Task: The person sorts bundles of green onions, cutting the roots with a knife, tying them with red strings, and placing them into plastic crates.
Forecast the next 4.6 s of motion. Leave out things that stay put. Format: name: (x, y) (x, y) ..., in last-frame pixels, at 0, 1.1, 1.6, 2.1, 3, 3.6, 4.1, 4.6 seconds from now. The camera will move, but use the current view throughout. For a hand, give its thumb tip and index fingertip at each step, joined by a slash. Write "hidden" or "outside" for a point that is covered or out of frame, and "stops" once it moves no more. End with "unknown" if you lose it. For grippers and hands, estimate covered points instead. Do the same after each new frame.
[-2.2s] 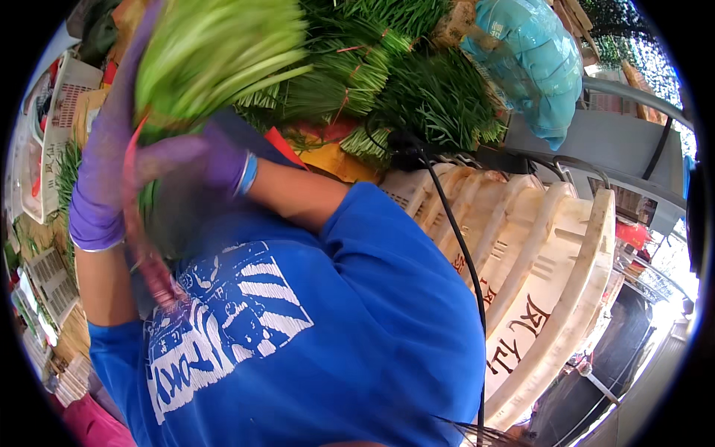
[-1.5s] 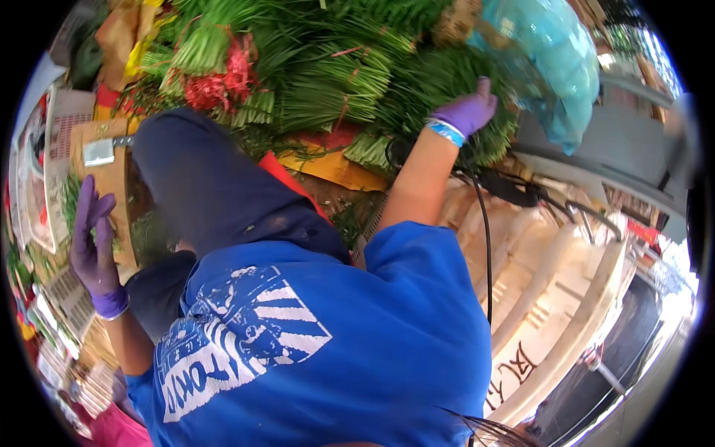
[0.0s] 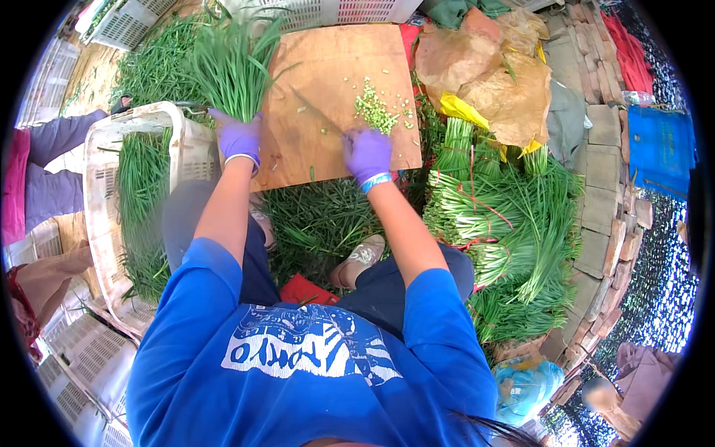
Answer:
black-handled cleaver knife: (324, 118) (362, 89) stops
trimmed bunch of green onions: (237, 69) (266, 128) (266, 155) stops
loose bunch of long green onions: hidden hidden hidden hidden hidden (172, 261) (185, 277) (190, 253)
left hand: (260, 117)/(212, 113) (328, 208)/(277, 161) (185, 296)/(162, 286) (215, 286)/(179, 274) (210, 301)/(191, 281) (183, 303)/(173, 284) (182, 299)/(192, 295) (205, 299)/(184, 282)
right hand: (348, 139)/(351, 137) (374, 208)/(374, 188) (342, 249)/(340, 234) (323, 269)/(321, 253) (310, 279)/(310, 265) (330, 274)/(327, 259) (324, 271)/(321, 258) (318, 268)/(314, 256)

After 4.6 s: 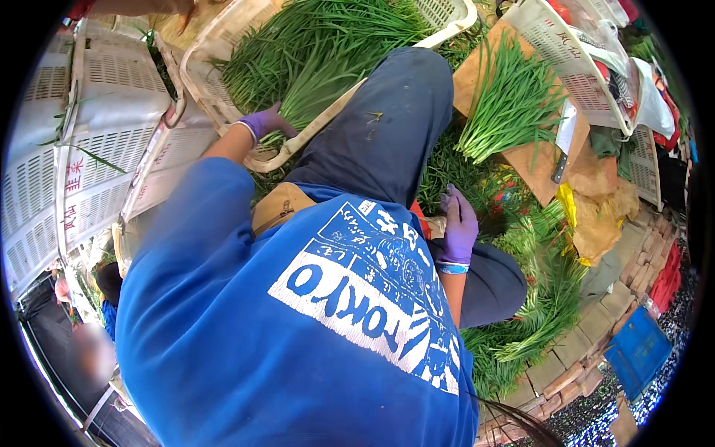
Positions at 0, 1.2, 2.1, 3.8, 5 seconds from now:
loose bunch of long green onions: (316, 89) (315, 83) (315, 60) (431, 7) (564, 228)
left hand: (288, 134)/(275, 104) (297, 116)/(304, 113) (165, 124)/(190, 95) (285, 110)/(253, 118) (485, 238)/(501, 236)
right hand: (454, 200)/(452, 190) (297, 124)/(267, 72) (294, 88)/(292, 57) (562, 15)/(554, 0) (531, 301)/(548, 273)

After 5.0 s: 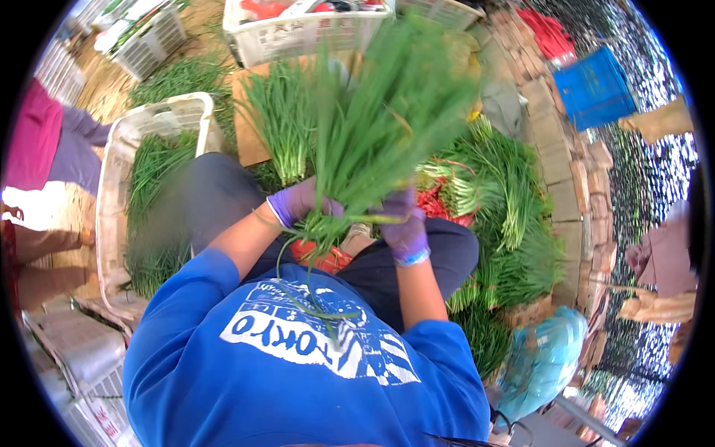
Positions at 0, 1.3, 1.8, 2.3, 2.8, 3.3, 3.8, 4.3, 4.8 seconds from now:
loose bunch of long green onions: (374, 134) (352, 176) (413, 213) (431, 258) (426, 273) (423, 273) (403, 289) (411, 295) (396, 302)
left hand: (336, 214)/(355, 197) (385, 166)/(382, 150) (355, 204)/(342, 173) (337, 197)/(341, 197) (361, 208)/(363, 193) (330, 198)/(338, 190) (374, 261)/(393, 246) (401, 265)/(413, 229) (303, 202)/(310, 185)
right hand: (420, 201)/(412, 168) (350, 170)/(360, 158) (474, 227)/(476, 214) (514, 279)/(514, 264) (503, 293)/(510, 276) (504, 298)/(508, 287) (489, 322)/(488, 328) (487, 326)/(478, 338) (469, 364)/(459, 370)

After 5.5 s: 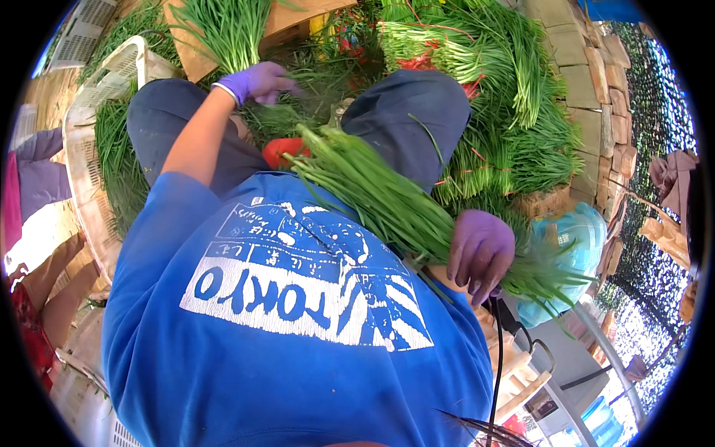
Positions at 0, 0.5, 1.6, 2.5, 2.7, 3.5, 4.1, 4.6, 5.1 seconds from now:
loose bunch of long green onions: (391, 201) (390, 200) (393, 204) (403, 185) (439, 119) (426, 118) (415, 127) (422, 145) (416, 134)
left hand: (298, 82)/(299, 90) (329, 152)/(347, 125) (366, 122)/(371, 110) (334, 139)/(333, 141) (306, 77)/(322, 85) (306, 59)/(322, 50) (336, 93)/(355, 88) (327, 166)/(379, 121) (367, 166)/(391, 135)
right hand: (497, 289)/(482, 298) (498, 298)/(485, 307) (498, 291)/(486, 299) (528, 230)/(520, 228) (492, 161)/(502, 151) (494, 155)/(495, 140) (490, 154)/(489, 142) (514, 156)/(509, 140) (504, 135)/(496, 121)

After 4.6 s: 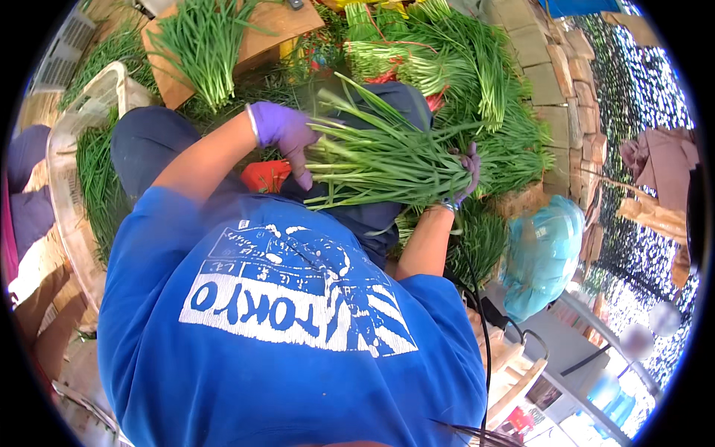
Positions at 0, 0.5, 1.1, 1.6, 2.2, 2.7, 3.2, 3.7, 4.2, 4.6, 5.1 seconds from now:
loose bunch of long green onions: (391, 159) (384, 148) (372, 151) (371, 153) (372, 151) (376, 146) (367, 147) (370, 142) (370, 145) (368, 151) (377, 161)
left hand: (301, 186)/(348, 139) (339, 184)/(360, 151) (310, 136)/(322, 131) (263, 139)/(276, 120) (234, 122)/(236, 110) (327, 158)/(317, 129) (216, 131)/(213, 98) (312, 165)/(305, 123) (218, 124)/(223, 91) (243, 128)/(253, 117) (220, 55)/(219, 71)
right hand: (482, 159)/(476, 144) (470, 140)/(461, 128) (458, 140)/(449, 131) (460, 141)/(450, 131) (462, 151)/(452, 140) (466, 155)/(457, 141) (462, 150)/(453, 138) (464, 155)/(457, 141) (459, 152)/(452, 139) (461, 155)/(456, 141) (465, 165)/(459, 158)

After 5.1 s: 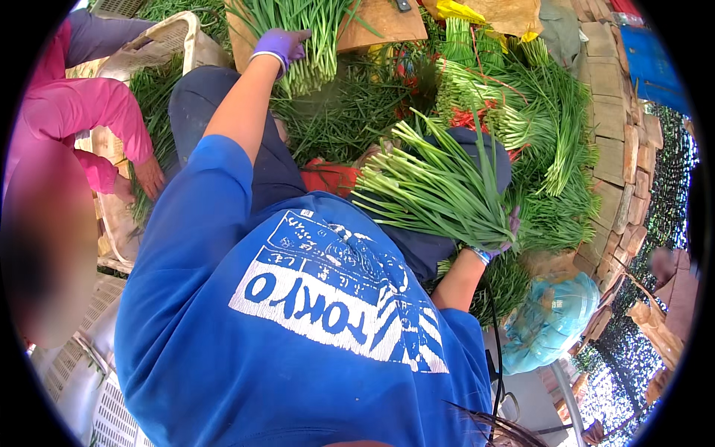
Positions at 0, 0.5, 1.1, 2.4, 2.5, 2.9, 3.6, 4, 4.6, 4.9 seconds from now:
trimmed bunch of green onions: (299, 31) (305, 26) (304, 12) (308, 19) (308, 19) (308, 19) (308, 19) (308, 19) (299, 17) (299, 19)
left hand: (309, 33)/(304, 49) (299, 33)/(297, 43) (312, 32)/(315, 29) (289, 3)/(299, 1) (286, 4)/(298, 2) (301, 33)/(312, 33) (331, 121)/(349, 105) (317, 55)/(318, 43) (310, 53)/(306, 51) (298, 72)/(300, 79)
right hand: (516, 220)/(513, 213) (520, 215)/(515, 202) stops

